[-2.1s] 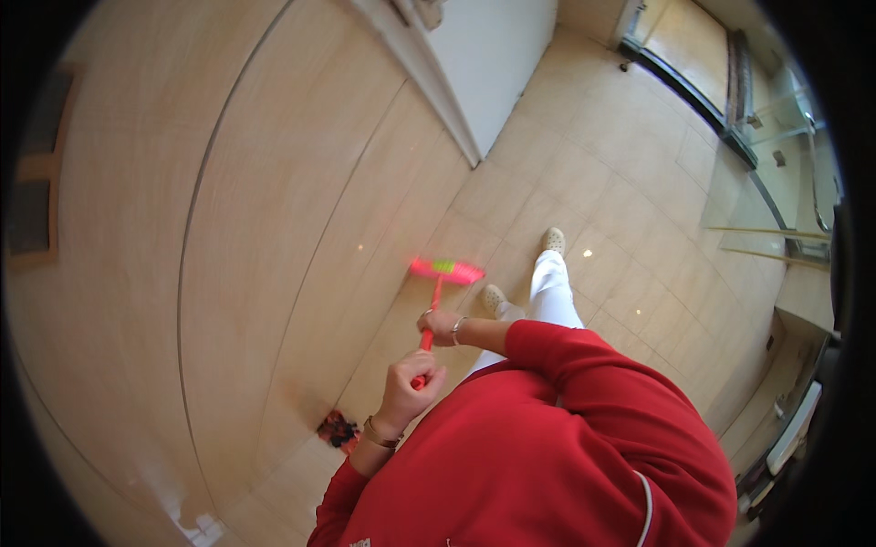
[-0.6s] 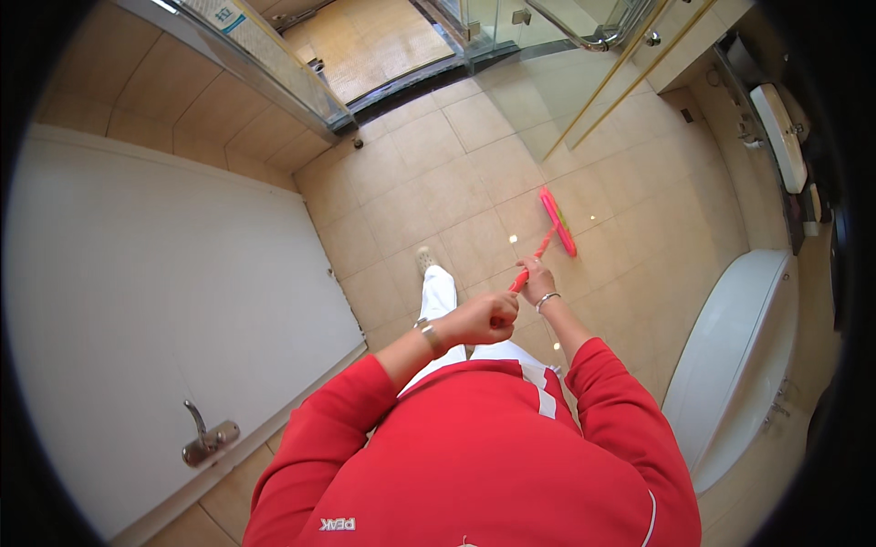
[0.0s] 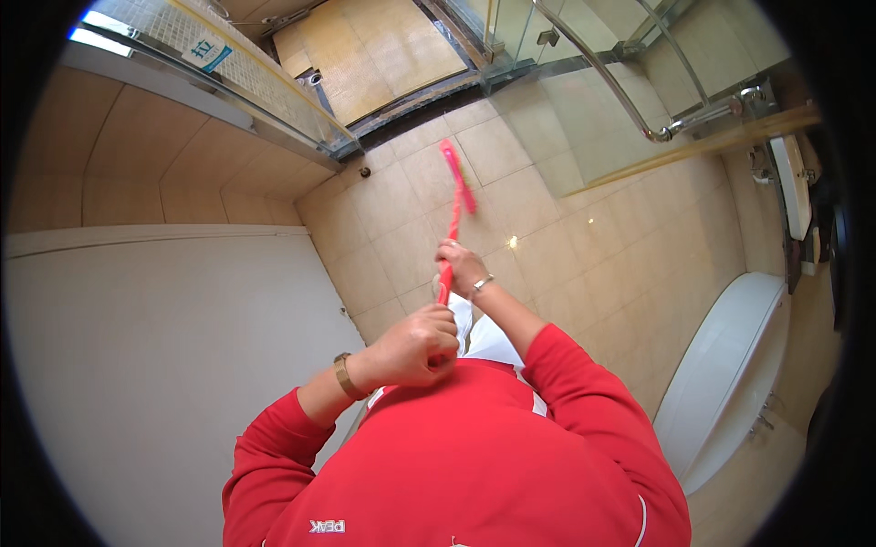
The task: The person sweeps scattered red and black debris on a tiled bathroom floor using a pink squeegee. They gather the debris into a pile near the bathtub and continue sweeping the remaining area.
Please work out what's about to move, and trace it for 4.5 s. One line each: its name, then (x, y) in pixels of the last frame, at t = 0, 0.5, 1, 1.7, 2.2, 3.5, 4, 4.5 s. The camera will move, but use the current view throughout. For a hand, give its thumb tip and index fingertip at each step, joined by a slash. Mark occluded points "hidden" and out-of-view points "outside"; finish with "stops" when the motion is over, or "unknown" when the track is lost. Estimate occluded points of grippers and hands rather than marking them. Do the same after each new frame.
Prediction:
pink broom with red handle: (453, 232) (478, 174) (445, 67) (370, 109) (375, 122) (305, 323) (258, 232) (253, 268)
left hand: (449, 356)/(434, 357) (439, 235)/(425, 228) (416, 87)/(400, 86) (367, 130)/(360, 138) (388, 156)/(375, 166) (315, 383)/(310, 401) (263, 276)/(260, 290) (236, 284)/(227, 299)
right hand: (438, 266)/(438, 260) (455, 221)/(456, 219) (434, 114)/(436, 113) (381, 169)/(382, 167) (399, 184)/(399, 179) (361, 343)/(357, 341) (304, 252)/(301, 251) (311, 296)/(309, 296)

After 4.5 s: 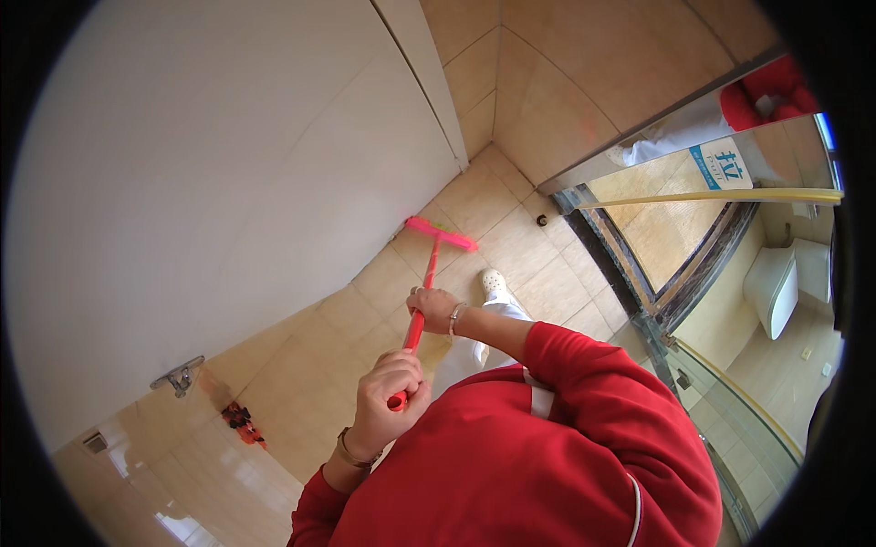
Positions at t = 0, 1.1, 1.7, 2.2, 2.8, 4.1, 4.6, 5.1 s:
pink broom with red handle: (430, 276) (490, 260) (467, 274) (444, 275) (392, 346) (320, 431) (342, 392) (314, 448)
left hand: (425, 381)/(408, 396) (472, 363)/(453, 371) (448, 374)/(435, 384) (434, 378)/(420, 388) (410, 440)/(400, 456) (338, 481)/(334, 491) (340, 454)/(339, 461) (329, 504)/(328, 513)
right hand: (417, 318)/(415, 313) (472, 292)/(474, 287) (452, 311)/(452, 304) (446, 304)/(447, 300) (421, 368)/(418, 362) (359, 419)/(355, 421) (382, 380)/(383, 378) (356, 435)/(356, 433)

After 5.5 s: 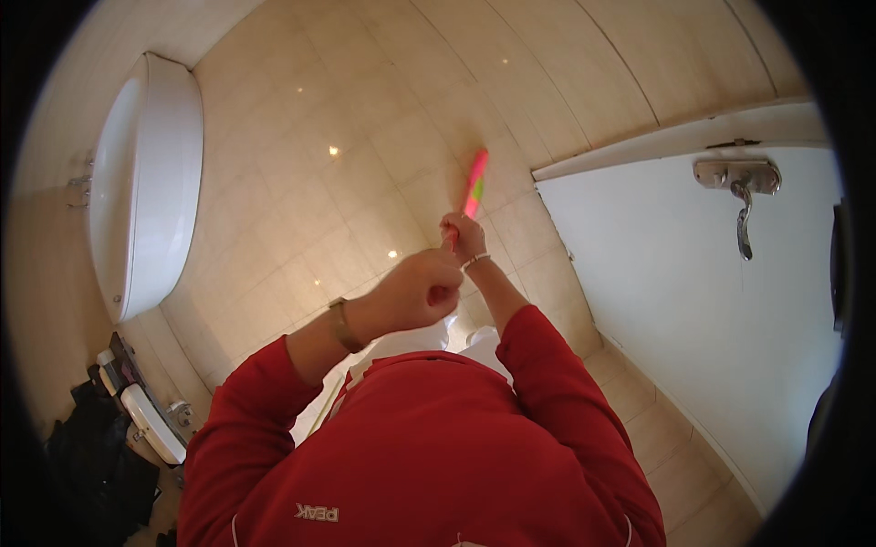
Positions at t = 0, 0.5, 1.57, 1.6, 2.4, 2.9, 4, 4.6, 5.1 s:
pink broom with red handle: (464, 209) (501, 247) (444, 46) (437, 40) (382, 48) (422, 105) (316, 51) (340, 34) (402, 32)
left hand: (452, 297)/(438, 296) (454, 290)/(436, 289) (434, 82)/(417, 79) (438, 79)/(420, 76) (406, 76)/(365, 82) (355, 98)/(334, 114) (287, 87)/(264, 98) (292, 42)/(279, 48) (328, 14)/(311, 22)
right hand: (444, 229)/(443, 229) (473, 264)/(475, 267) (435, 99)/(435, 99) (432, 87)/(431, 87) (391, 98)/(385, 97) (407, 155)/(410, 156) (344, 94)/(341, 92) (343, 80)/(342, 80) (394, 88)/(395, 90)

